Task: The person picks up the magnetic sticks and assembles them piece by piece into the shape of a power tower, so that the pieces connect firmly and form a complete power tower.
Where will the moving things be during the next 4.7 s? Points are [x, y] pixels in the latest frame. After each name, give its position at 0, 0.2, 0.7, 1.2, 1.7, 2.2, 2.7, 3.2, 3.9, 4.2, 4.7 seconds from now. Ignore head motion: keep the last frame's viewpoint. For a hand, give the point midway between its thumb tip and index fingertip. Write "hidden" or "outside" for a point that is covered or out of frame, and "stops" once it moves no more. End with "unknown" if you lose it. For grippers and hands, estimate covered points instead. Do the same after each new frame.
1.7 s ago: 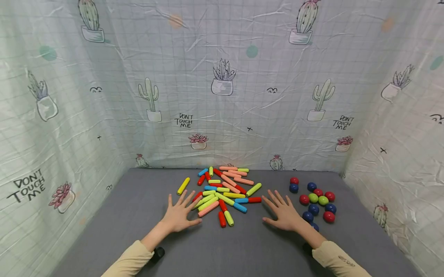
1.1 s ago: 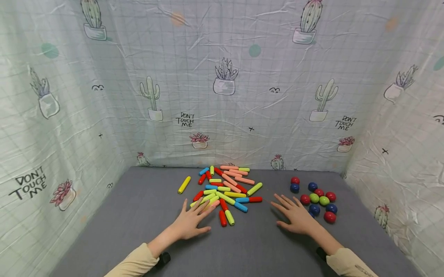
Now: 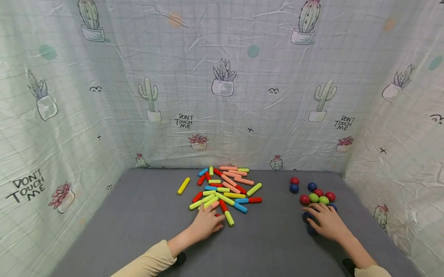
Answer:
short red magnetic stick: [226, 221] [228, 221] [232, 222] [253, 225] [251, 226] [250, 225] [249, 226] [247, 226] [248, 228] [247, 231] hidden
dark blue magnetic ball: [307, 217] [307, 217] [306, 217] [304, 216] [286, 215] [262, 221] [258, 221] [258, 222] [255, 218] [253, 220] [252, 223]
left hand: [222, 224] [218, 222] [228, 225] [250, 228] [249, 229] [247, 228] [244, 229] [240, 231] [244, 236] stops
right hand: [304, 216] [305, 217] [303, 217] [302, 217] [283, 216] [258, 222] [254, 224] [254, 223] [252, 222] [252, 222] [247, 203]

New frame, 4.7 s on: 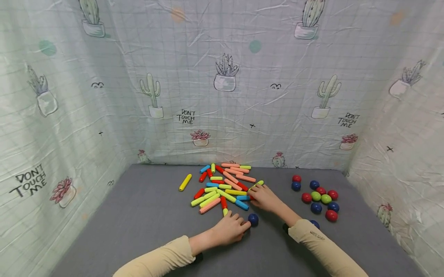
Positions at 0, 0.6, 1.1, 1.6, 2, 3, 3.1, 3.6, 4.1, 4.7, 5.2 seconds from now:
short red magnetic stick: [250, 198] [257, 205] [262, 211] [259, 218] [258, 218] [253, 219] [252, 219] [252, 218] [252, 216] [253, 219] [253, 221]
dark blue magnetic ball: [314, 225] [314, 225] [314, 225] [314, 225] [314, 225] [314, 225] [312, 227] [308, 225] [273, 214] [265, 214] [263, 217]
right hand: [249, 200] [253, 197] [260, 214] [256, 220] [255, 220] [304, 228] [305, 229] [304, 227] [270, 215] [260, 217] [262, 215]

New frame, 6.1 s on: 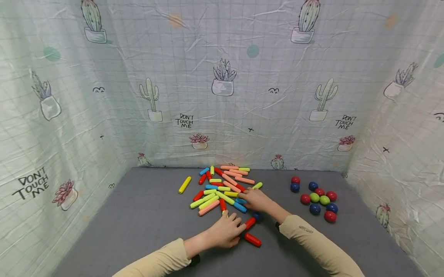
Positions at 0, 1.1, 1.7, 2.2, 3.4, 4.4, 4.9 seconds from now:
dark blue magnetic ball: [258, 218] [254, 215] stops
short light blue magnetic stick: [241, 201] [266, 215] [262, 220] [261, 224] stops
red magnetic ball: [305, 199] [305, 199] [305, 199] hidden [267, 228] [267, 239] [267, 239]
left hand: [241, 235] [245, 240] [247, 241] [250, 244] [252, 238] stops
right hand: [238, 201] [266, 217] [263, 222] [293, 199] [263, 231] [257, 224] [258, 225]

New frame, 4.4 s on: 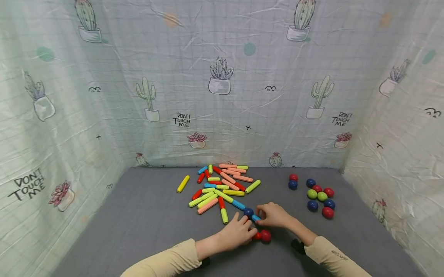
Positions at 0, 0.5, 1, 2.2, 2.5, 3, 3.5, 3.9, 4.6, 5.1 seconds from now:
short light blue magnetic stick: [239, 205] [239, 205] [239, 205] hidden hidden [250, 200] stops
short lime green magnetic stick: [224, 216] [224, 216] [224, 216] [224, 216] [224, 216] [224, 216] [225, 217] [225, 218] [230, 208] [240, 221]
left hand: [252, 238] [252, 237] [251, 237] [242, 239] [243, 239] [244, 238] [234, 218] [224, 215] [230, 211] [241, 221]
right hand: [256, 222] [257, 222] [255, 220] [231, 199] [233, 194] [246, 202] [249, 206] [252, 207] stops

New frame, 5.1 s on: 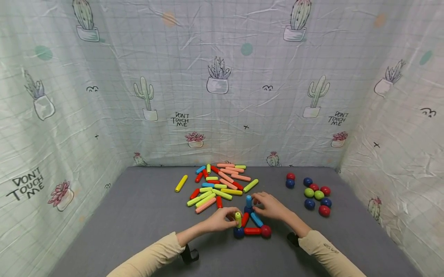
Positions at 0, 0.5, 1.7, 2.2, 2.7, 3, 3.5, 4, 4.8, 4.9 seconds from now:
short red magnetic stick: [252, 231] [253, 233] [243, 233] stops
dark blue magnetic ball: [239, 232] [240, 235] [231, 230] stops
red magnetic ball: [266, 231] [266, 231] [257, 236] stops
short lime green magnetic stick: [238, 219] [239, 223] [230, 218] stops
short red magnetic stick: [238, 185] [238, 185] [237, 183] [249, 182] [258, 210] [259, 225] stops
dark blue magnetic ball: [290, 183] [290, 183] [290, 183] [290, 183] [290, 183] [290, 183] [290, 183] [287, 182] [246, 189] [246, 194]
left hand: [239, 220] [241, 234] [229, 228] [230, 228] [229, 228] [231, 223] stops
right hand: [250, 206] [248, 204] [235, 185] [244, 185] [254, 214] [255, 228] [281, 191] [285, 182] [244, 191] [243, 195]

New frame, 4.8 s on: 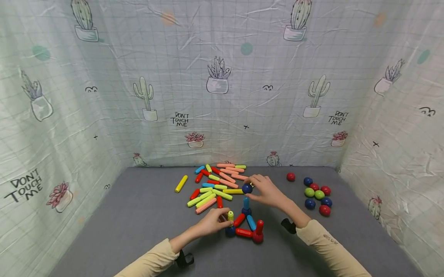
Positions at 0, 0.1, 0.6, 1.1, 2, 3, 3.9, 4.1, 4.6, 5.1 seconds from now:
red magnetic ball: [291, 177] [291, 177] [291, 177] [275, 182] [243, 192] [232, 211] stops
dark blue magnetic ball: [310, 204] [310, 204] [310, 204] [310, 204] [310, 204] hidden [306, 204] [292, 200] [264, 216] [264, 219]
left hand: [232, 223] [232, 223] [232, 224] [232, 224] [232, 224] [232, 223] [232, 224] [232, 224] [232, 224] [221, 216]
right hand: [245, 191] [244, 195] [266, 180] [284, 177] [239, 195] [287, 195] [303, 204] [289, 202] [262, 218] [260, 222]

